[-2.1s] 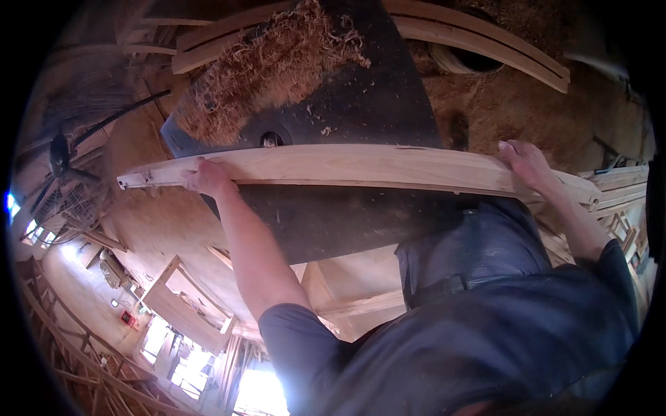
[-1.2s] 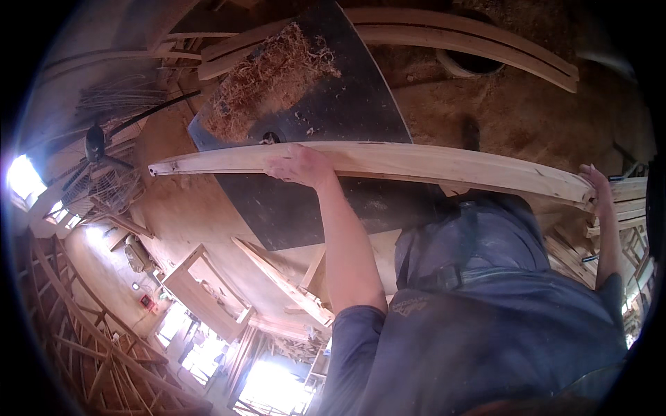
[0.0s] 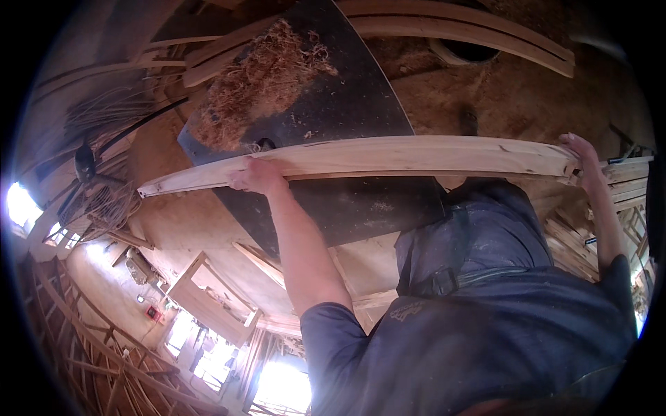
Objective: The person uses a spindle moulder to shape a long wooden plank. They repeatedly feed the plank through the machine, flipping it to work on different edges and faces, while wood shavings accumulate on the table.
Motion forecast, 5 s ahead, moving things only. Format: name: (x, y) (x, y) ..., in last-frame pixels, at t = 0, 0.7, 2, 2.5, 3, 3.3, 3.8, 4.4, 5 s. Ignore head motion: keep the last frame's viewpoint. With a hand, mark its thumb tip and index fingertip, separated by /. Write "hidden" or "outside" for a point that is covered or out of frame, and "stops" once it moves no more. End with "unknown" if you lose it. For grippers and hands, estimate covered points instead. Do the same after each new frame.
long curved wooden plank: (369, 157) (351, 159) (336, 167) (331, 169) (328, 169) (325, 171) (321, 171) (316, 170) (309, 168)
left hand: (250, 160)/(246, 162) (234, 162)/(220, 171) (216, 167)/(211, 171) (214, 166)/(210, 166) (211, 165)/(207, 167) (209, 164)/(205, 167) (207, 165)/(202, 168) (202, 164)/(201, 166) (196, 164)/(197, 168)
right hand: (575, 135)/(565, 136) (558, 139)/(550, 141) (540, 163)/(535, 162) (535, 166)/(528, 167) (529, 170)/(524, 170) (528, 173)/(522, 173) (522, 174)/(516, 173) (516, 171)/(511, 170) (510, 162)/(505, 164)

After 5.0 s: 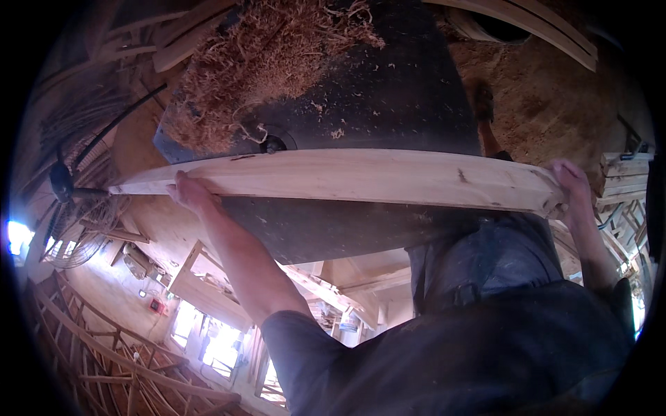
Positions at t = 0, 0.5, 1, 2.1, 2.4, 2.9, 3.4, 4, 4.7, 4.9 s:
long curved wooden plank: (329, 174) (317, 175) (314, 177) (281, 177) (270, 179) (264, 176) (263, 180) (258, 177) (254, 179) (258, 183)
left hand: (179, 171)/(181, 174) (236, 158)/(220, 173) (237, 160)/(220, 179) (217, 163)/(199, 177) (207, 163)/(195, 178) (207, 155)/(195, 167) (205, 165)/(188, 180) (172, 171)/(174, 189) (171, 201)/(175, 196) (181, 215)/(187, 209)
right hand: (557, 167)/(550, 166) (539, 213)/(552, 183) (531, 208)/(537, 180) (507, 202)/(507, 172) (495, 201)/(494, 171) (493, 195)/(492, 168) (488, 200)/(486, 171) (475, 194)/(463, 164) (430, 165)/(391, 130) (400, 151)/(352, 124)

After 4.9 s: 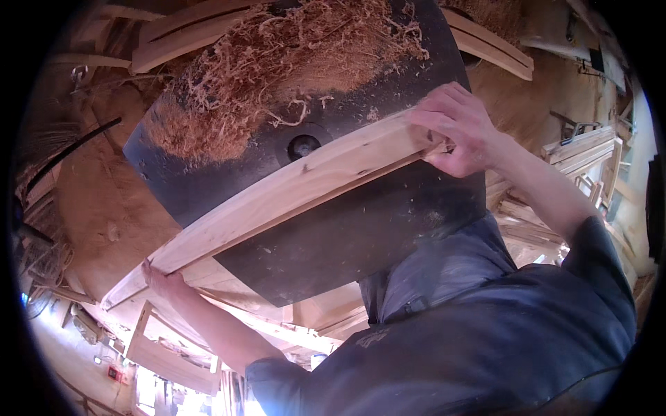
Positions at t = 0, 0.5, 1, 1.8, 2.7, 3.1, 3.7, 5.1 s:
long curved wooden plank: (260, 204) (265, 236) (277, 269) (394, 245) outside (502, 331) (470, 290) (481, 164)
left hand: (143, 258)/(147, 252) (186, 311)/(192, 303) (231, 341)/(238, 335) (308, 333)/(301, 313) (479, 399)/outside (446, 337)/(454, 360) (359, 355)/(369, 370) (427, 123)/(410, 124)
right hand: (437, 147)/(415, 118) (375, 160)/(329, 150) (321, 222)/(282, 225) (472, 206)/(461, 209) outside (558, 304)/(552, 304) (562, 236)/(557, 215) (544, 209)/(534, 194)

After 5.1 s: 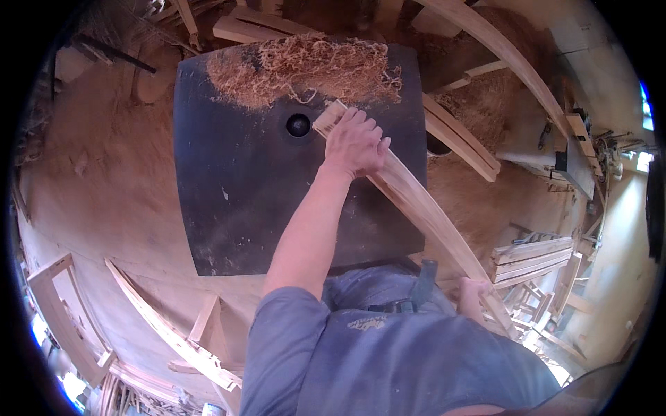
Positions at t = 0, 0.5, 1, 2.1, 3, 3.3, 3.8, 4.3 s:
long curved wooden plank: (427, 216) (419, 212) (417, 220) (423, 210) (420, 212) (419, 216) (411, 225) (411, 231)
left hand: (386, 140)/(375, 140) (373, 136)/(363, 138) (366, 142)/(356, 146) (389, 127)/(374, 135) (382, 122)/(370, 130) (379, 126)/(367, 134) (364, 142)/(352, 149) (372, 168)/(359, 174)
right hand: (486, 281)/(476, 270) (480, 282)/(471, 273) (484, 280)/(473, 272) (484, 259)/(471, 256) (485, 264)/(476, 257) (483, 267)/(475, 260) (480, 268)/(471, 262) (480, 267)/(464, 264)

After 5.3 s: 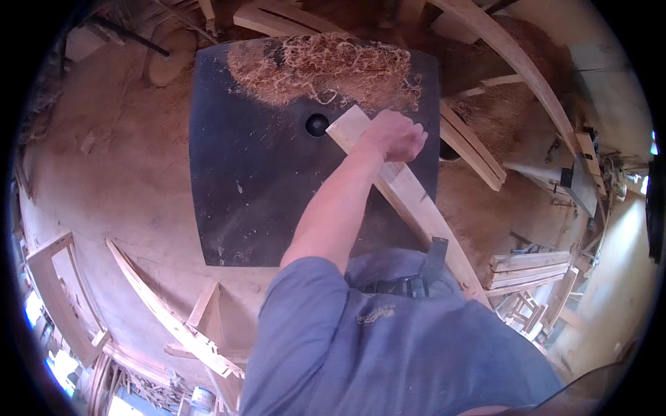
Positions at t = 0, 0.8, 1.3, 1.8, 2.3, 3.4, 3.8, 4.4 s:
long curved wooden plank: (429, 224) (416, 228) (413, 232) (402, 234) (390, 256) (444, 254) (469, 254) (530, 262)
left hand: (423, 136)/(407, 140) (405, 131)/(395, 136) (403, 134)/(393, 140) (384, 144)/(371, 150) (324, 169)/(320, 167) (435, 263)/(434, 259) (444, 252)/(442, 249) (524, 288)/(521, 285)
right hand: (473, 290)/(462, 281) (463, 296)/(454, 288) (464, 300)/(454, 290) (463, 298)/(453, 290) (452, 294)/(442, 281) (460, 281)/(449, 273) (483, 273)/(475, 270) (524, 287)/(519, 282)

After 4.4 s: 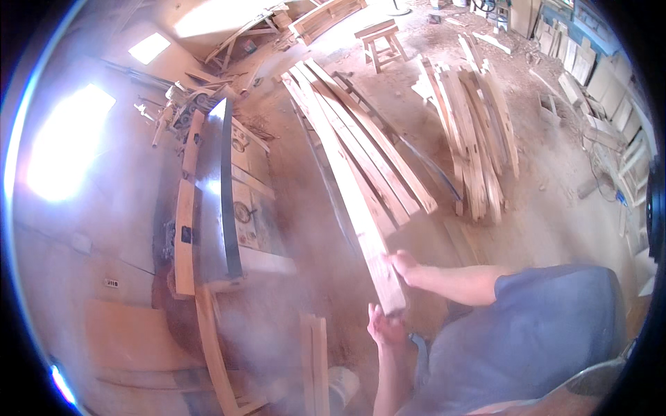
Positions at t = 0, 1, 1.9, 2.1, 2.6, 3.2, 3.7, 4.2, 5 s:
long curved wooden plank: (349, 187) (325, 145) (325, 145) (325, 145) hidden hidden hidden hidden hidden
long curved wooden plank: (321, 369) (321, 369) (321, 369) (321, 369) (321, 369) outside (342, 400) (300, 391) (270, 411)
left hand: (383, 306)/(384, 299) outside outside outside outside (339, 415)/(343, 414) (325, 390)/(334, 388) (293, 401)/(290, 395) outside
right hand: (384, 253)/(385, 261) (426, 249)/(425, 246) (349, 356)/(351, 354) (333, 366)/(337, 364) (337, 347)/(340, 346) (335, 337)/(339, 336) (338, 273)/(344, 266) (339, 242)/(334, 237) (258, 307)/(230, 276)

